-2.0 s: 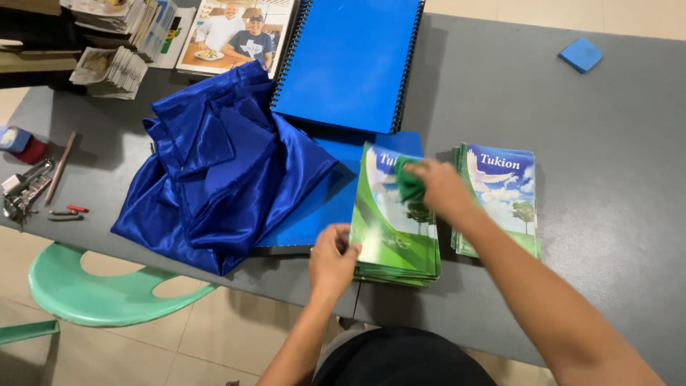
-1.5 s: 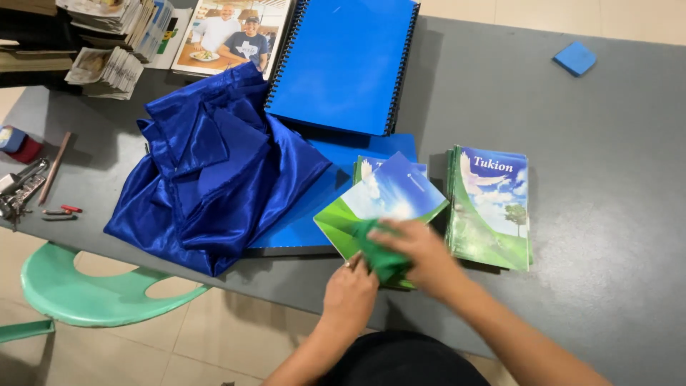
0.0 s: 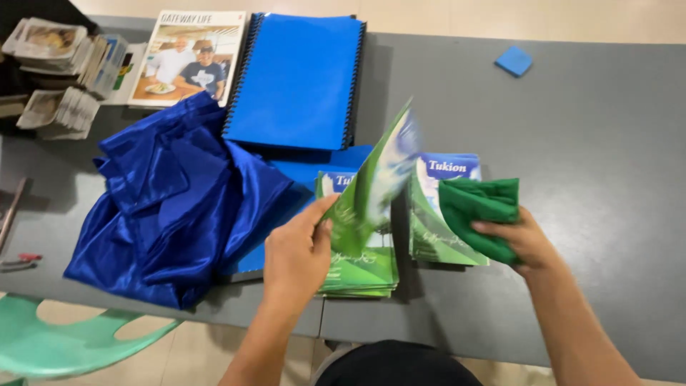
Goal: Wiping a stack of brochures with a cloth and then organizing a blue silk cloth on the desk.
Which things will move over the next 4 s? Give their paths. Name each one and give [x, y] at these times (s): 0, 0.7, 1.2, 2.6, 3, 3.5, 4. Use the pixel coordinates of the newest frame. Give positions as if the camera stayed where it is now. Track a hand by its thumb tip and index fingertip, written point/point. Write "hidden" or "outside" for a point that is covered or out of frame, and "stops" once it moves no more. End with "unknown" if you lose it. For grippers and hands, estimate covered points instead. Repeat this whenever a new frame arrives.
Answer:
green cloth: [479, 213] [482, 236] [517, 208] [397, 272] [332, 274] [346, 198] [410, 210]
Tukion brochure: [373, 182] [448, 209] stops
Tukion brochure: [358, 236] [358, 236] [358, 236] [334, 204] [334, 233] [331, 235] [340, 221]
left hand: [329, 227]/[337, 197] [416, 249]/[412, 234] [321, 233]/[308, 218] [293, 244]/[289, 224] [350, 303]/[352, 294] [355, 301]/[351, 271] [350, 252]/[350, 240]
right hand: [476, 224]/[476, 202] [489, 248]/[485, 227] [509, 222]/[507, 206] [404, 291]/[386, 246] [349, 284]/[322, 258] [355, 211]/[342, 190] [418, 225]/[408, 200]

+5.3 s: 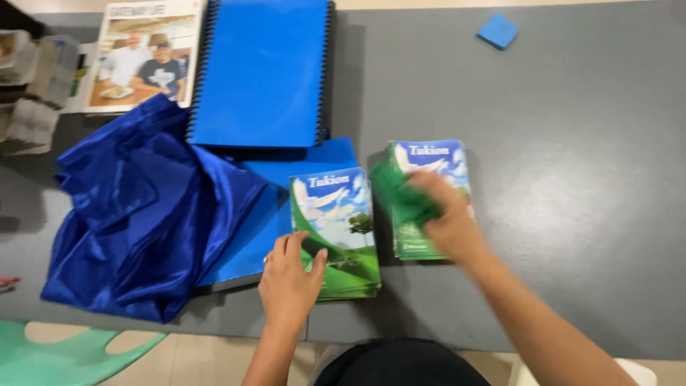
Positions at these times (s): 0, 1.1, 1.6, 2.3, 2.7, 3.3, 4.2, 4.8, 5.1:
green cloth: [401, 194] [332, 300] [321, 248] [311, 271] [334, 191] [453, 201] [475, 210] [327, 260] [330, 190]
Tukion brochure: [337, 229] [331, 231] [320, 231] [338, 223] [337, 231] [345, 192] [436, 196] [434, 203] [434, 203]
left hand: [323, 253]/[304, 233] [303, 278]/[285, 259] [302, 268]/[292, 254] [345, 288]/[342, 280] [345, 288]/[345, 256] [323, 251]/[324, 223] [415, 237]/[388, 226] [313, 271]/[291, 242] [316, 272]/[296, 245]
right hand: [427, 219]/[405, 188] [364, 302]/[323, 288] [352, 258]/[321, 237] [325, 280]/[300, 258] [354, 194]/[331, 179] [445, 216]/[446, 188] [477, 217]/[476, 193] [358, 264]/[322, 246] [355, 200]/[326, 179]

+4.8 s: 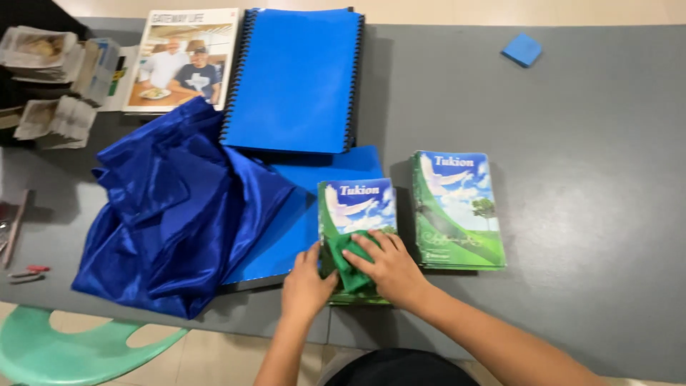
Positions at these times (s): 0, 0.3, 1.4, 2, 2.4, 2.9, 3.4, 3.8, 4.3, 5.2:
green cloth: [352, 261] [355, 194] [337, 260] [350, 232] [389, 228] [549, 203] [484, 223] [483, 232] [546, 222] [347, 223]
Tukion brochure: [359, 236] [359, 236] [350, 231] [349, 234] [350, 228] [483, 175] [454, 205] [459, 206] [463, 216] [463, 216]
left hand: [336, 271]/[315, 242] [339, 272]/[321, 245] [341, 288]/[343, 273] [344, 284]/[349, 264] [340, 262]/[339, 245] [442, 200]/[427, 169] [433, 238]/[410, 205] [448, 225]/[410, 200] [394, 238]/[377, 206] [334, 287]/[315, 273]
right hand: [381, 266]/[347, 246] [378, 205]/[351, 184] [363, 269]/[340, 251] [373, 237]/[349, 215] [406, 242]/[395, 214] [546, 206]/[544, 184] [483, 227]/[481, 222] [481, 236]/[480, 225] [530, 232]/[546, 184] [370, 237]/[343, 209]

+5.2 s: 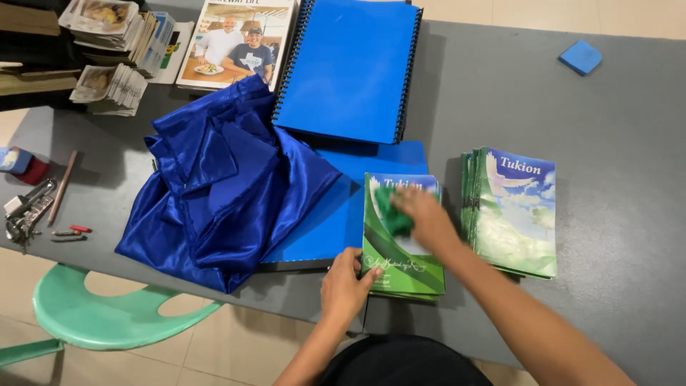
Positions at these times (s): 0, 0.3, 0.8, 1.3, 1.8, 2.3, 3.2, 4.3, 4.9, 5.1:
green cloth: [392, 210] [405, 284] [542, 177] [371, 268] [373, 223] [469, 205] [556, 207] [540, 236] [627, 232] [532, 235]
Tukion brochure: [403, 234] [405, 232] [384, 178] [379, 222] [382, 226] [382, 211] [449, 195] [514, 211] [528, 211] [528, 211]
left hand: [379, 271]/[359, 256] [376, 275]/[359, 270] [369, 234]/[366, 221] [381, 290]/[383, 282] [395, 288]/[399, 278] [376, 258]/[379, 241] [395, 254]/[386, 219] [499, 200]/[465, 192] [435, 222]/[417, 195] [381, 249]/[363, 230]
right hand: [414, 226]/[390, 196] [429, 304]/[396, 275] [537, 215]/[543, 189] [397, 275]/[368, 254] [397, 231]/[368, 212] [474, 217]/[473, 199] [545, 210]/[529, 185] [549, 233]/[539, 221] [634, 232]/[617, 213] [535, 250]/[532, 237]

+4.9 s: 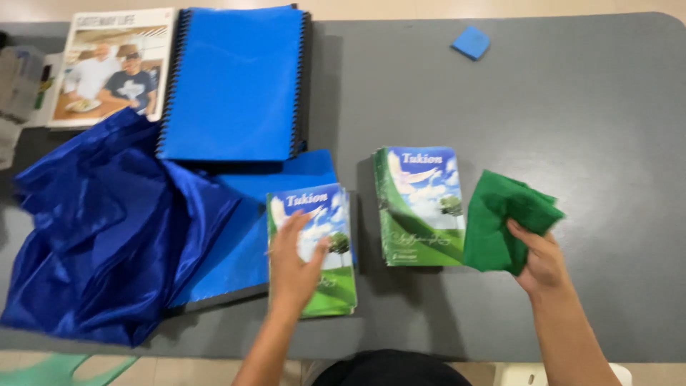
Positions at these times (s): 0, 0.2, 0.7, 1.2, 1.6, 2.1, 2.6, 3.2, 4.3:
green cloth: [507, 222] [427, 237] [303, 264] [315, 314] [351, 241] [286, 287] [281, 278] [435, 155] [481, 213]
Tukion brochure: [311, 250] [311, 250] [311, 250] [313, 253] [274, 240] [299, 248] [300, 251] [294, 234] [426, 208]
left hand: [325, 241]/[307, 216] [280, 277]/[261, 259] [285, 308]/[269, 278] [280, 306]/[270, 284] [237, 292]/[230, 267] [300, 329]/[305, 319] [309, 324]/[303, 299] [247, 276]/[255, 254] [396, 246]/[380, 206]
right hand: [511, 222]/[499, 203] [429, 252]/[429, 237] [329, 268]/[289, 250] [352, 318]/[296, 305] [385, 285]/[352, 256] [311, 292]/[278, 276] [314, 280]/[274, 270] [428, 168]/[427, 141] [486, 211]/[482, 203]

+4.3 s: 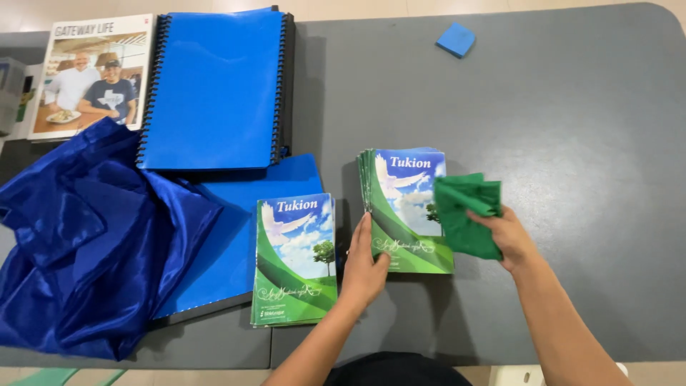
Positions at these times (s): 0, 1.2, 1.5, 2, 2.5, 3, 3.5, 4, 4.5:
green cloth: [468, 213] [289, 233] [286, 323] [315, 204] [276, 311] [311, 239] [354, 272] [433, 229] [449, 207]
Tukion brochure: [412, 211] [413, 227] [413, 227] [413, 227] [413, 227] [413, 227] [413, 227] hidden hidden
Tukion brochure: [295, 258] [295, 258] [299, 266] [288, 272] [302, 270] [300, 275] [282, 279] [390, 201] [422, 203]
left hand: [383, 252]/[364, 213] [266, 323]/[254, 306] [259, 321]/[252, 305] [243, 305]/[233, 299] [281, 349]/[284, 337] [295, 348]/[293, 330] [267, 329]/[278, 301] [329, 272]/[317, 219] [395, 257]/[381, 214]
right hand: [472, 211]/[469, 203] [311, 251]/[280, 215] [318, 339]/[271, 313] [339, 215]/[320, 186] [311, 325]/[269, 299] [329, 250]/[303, 226] [360, 281]/[354, 262] [437, 231]/[434, 201] [452, 206]/[451, 194]

